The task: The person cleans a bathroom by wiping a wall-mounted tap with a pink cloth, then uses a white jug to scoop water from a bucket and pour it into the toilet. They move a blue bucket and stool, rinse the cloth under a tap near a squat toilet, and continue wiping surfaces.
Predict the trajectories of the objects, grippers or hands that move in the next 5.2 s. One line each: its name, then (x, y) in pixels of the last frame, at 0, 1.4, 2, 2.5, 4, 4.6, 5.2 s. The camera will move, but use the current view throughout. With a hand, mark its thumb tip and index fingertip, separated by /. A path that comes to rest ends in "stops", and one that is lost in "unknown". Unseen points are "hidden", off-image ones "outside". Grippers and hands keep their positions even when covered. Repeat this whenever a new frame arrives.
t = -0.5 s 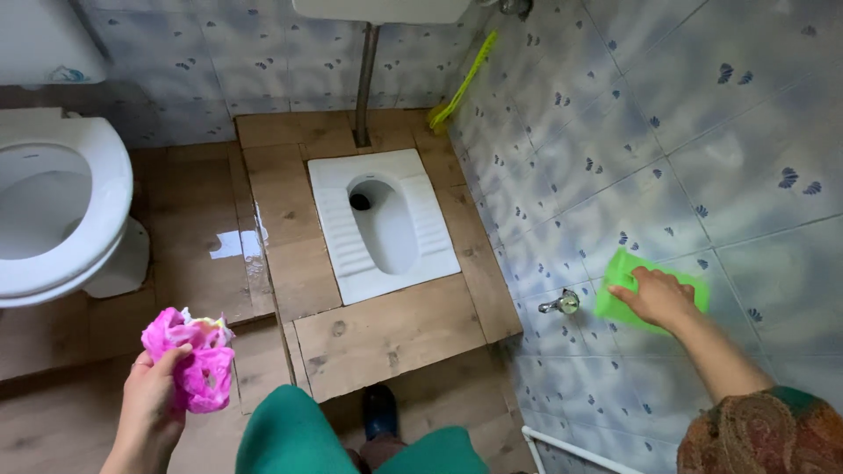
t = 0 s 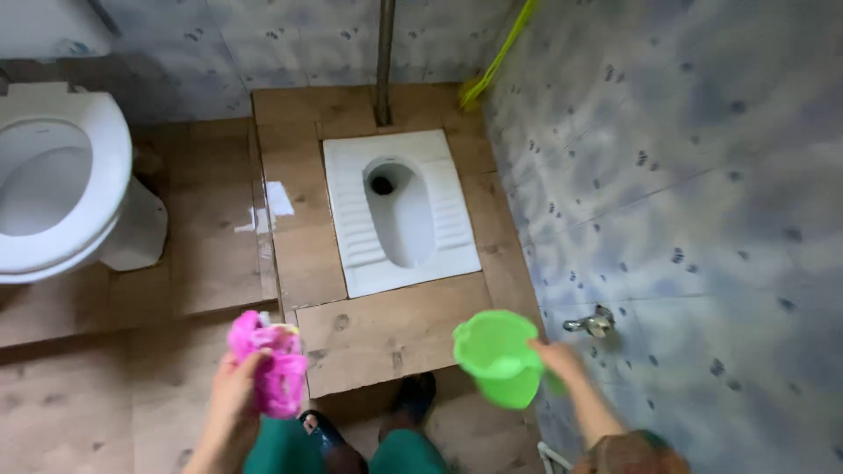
pink cloth: (270, 362) (420, 317) (401, 321) (387, 324) (390, 328) (194, 403) outside
green plastic mug: (501, 357) (486, 310) (486, 310) (486, 310) (531, 330) (511, 307) hidden
left hand: (273, 355)/(271, 335) (420, 312)/(415, 305) (404, 314)/(395, 303) (388, 316)/(379, 310) (395, 323)/(387, 313) (183, 392)/(183, 379) outside
right hand: (527, 338)/(549, 358) (598, 344)/(603, 336) (591, 330)/(612, 339) (503, 352)/(508, 364) (511, 345)/(513, 345) (407, 273)/(400, 270) outside

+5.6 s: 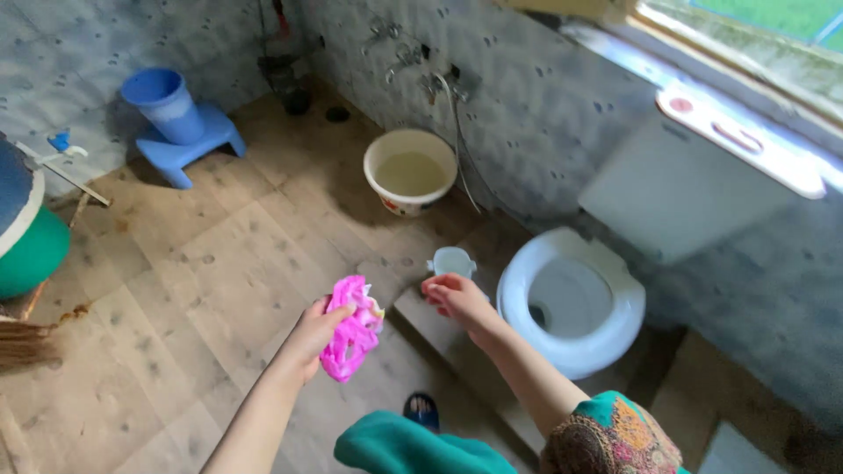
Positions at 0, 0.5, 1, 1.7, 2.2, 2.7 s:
pink cloth: (352, 328) (283, 188) (277, 98) (356, 102) (383, 157) (409, 186)
left hand: (356, 307)/(348, 298) (288, 168)/(288, 170) (285, 92)/(291, 93) (362, 97)/(369, 104) (379, 158)/(393, 157) (398, 193)/(419, 187)
right hand: (428, 288)/(424, 285) (323, 177)/(324, 176) (330, 127)/(335, 130) (391, 143)/(392, 146) (375, 196)/(379, 200) (413, 187)/(429, 196)

